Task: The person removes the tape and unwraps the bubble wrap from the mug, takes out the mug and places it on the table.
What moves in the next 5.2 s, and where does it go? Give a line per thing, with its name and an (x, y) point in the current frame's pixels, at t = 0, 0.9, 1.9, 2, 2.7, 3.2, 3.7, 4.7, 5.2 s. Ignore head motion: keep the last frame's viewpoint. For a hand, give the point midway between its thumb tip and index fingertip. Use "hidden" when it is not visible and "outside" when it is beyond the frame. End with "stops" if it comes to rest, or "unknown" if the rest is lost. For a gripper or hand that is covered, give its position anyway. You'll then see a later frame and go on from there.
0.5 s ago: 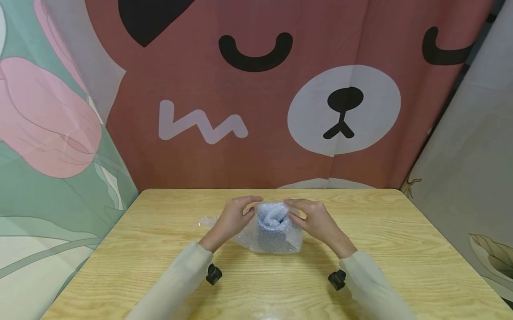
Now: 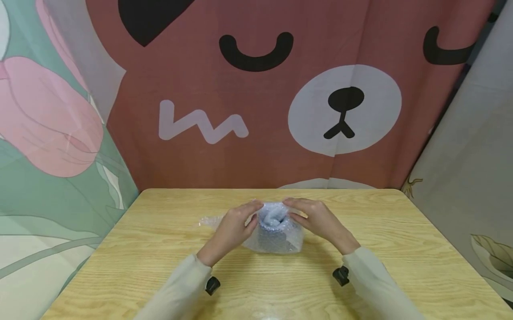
left hand: (262, 211) (261, 206) (261, 201) (261, 200) (260, 198) (257, 199) (257, 215) (268, 220) (268, 220)
right hand: (289, 210) (287, 213) (285, 207) (285, 206) (287, 203) (287, 205) (288, 205) (290, 201) (295, 200)

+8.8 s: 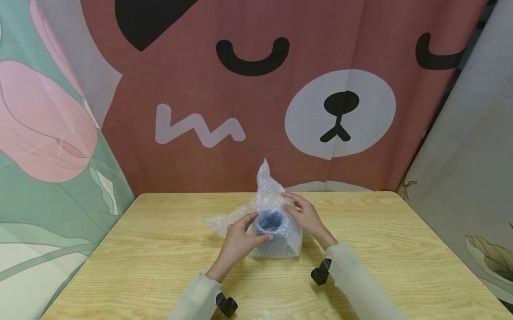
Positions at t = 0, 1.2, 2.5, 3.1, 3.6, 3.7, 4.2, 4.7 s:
left hand: (267, 224) (267, 224) (267, 223) (264, 218) (256, 211) stops
right hand: (284, 199) (284, 201) (288, 200) (293, 199) (296, 198) (296, 199) (295, 208) (286, 225)

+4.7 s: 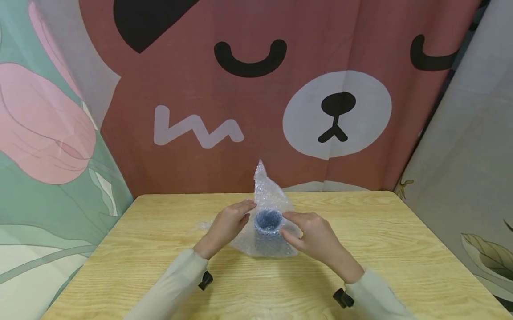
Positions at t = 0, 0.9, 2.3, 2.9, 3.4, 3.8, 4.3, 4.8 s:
left hand: (254, 210) (260, 211) (263, 210) (265, 205) (266, 203) (263, 202) (261, 213) (266, 222)

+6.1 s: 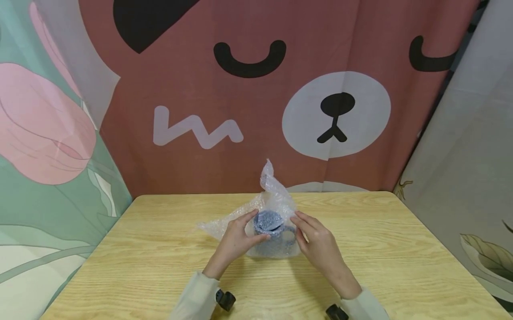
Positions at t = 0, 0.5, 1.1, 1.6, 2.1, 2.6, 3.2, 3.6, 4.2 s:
clear bubble wrap sheet: (271, 220) (271, 220) (272, 220) (275, 219) (278, 219) (280, 219) (283, 218) stops
right hand: (297, 225) (299, 229) (301, 224) (311, 218) (320, 215) (330, 215) (337, 215) (339, 217) (342, 218)

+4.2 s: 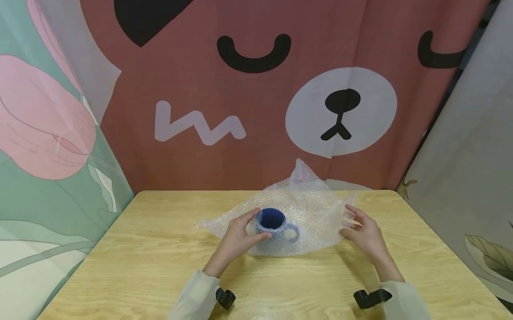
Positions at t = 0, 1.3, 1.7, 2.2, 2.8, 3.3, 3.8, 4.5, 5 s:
left hand: (268, 222) (269, 222) (269, 222) (268, 222) (268, 223) (268, 223) (263, 208) (260, 203) (261, 208)
right hand: (346, 217) (349, 225) (351, 229) (352, 233) (353, 233) (357, 221) (346, 214) (312, 212) (300, 218)

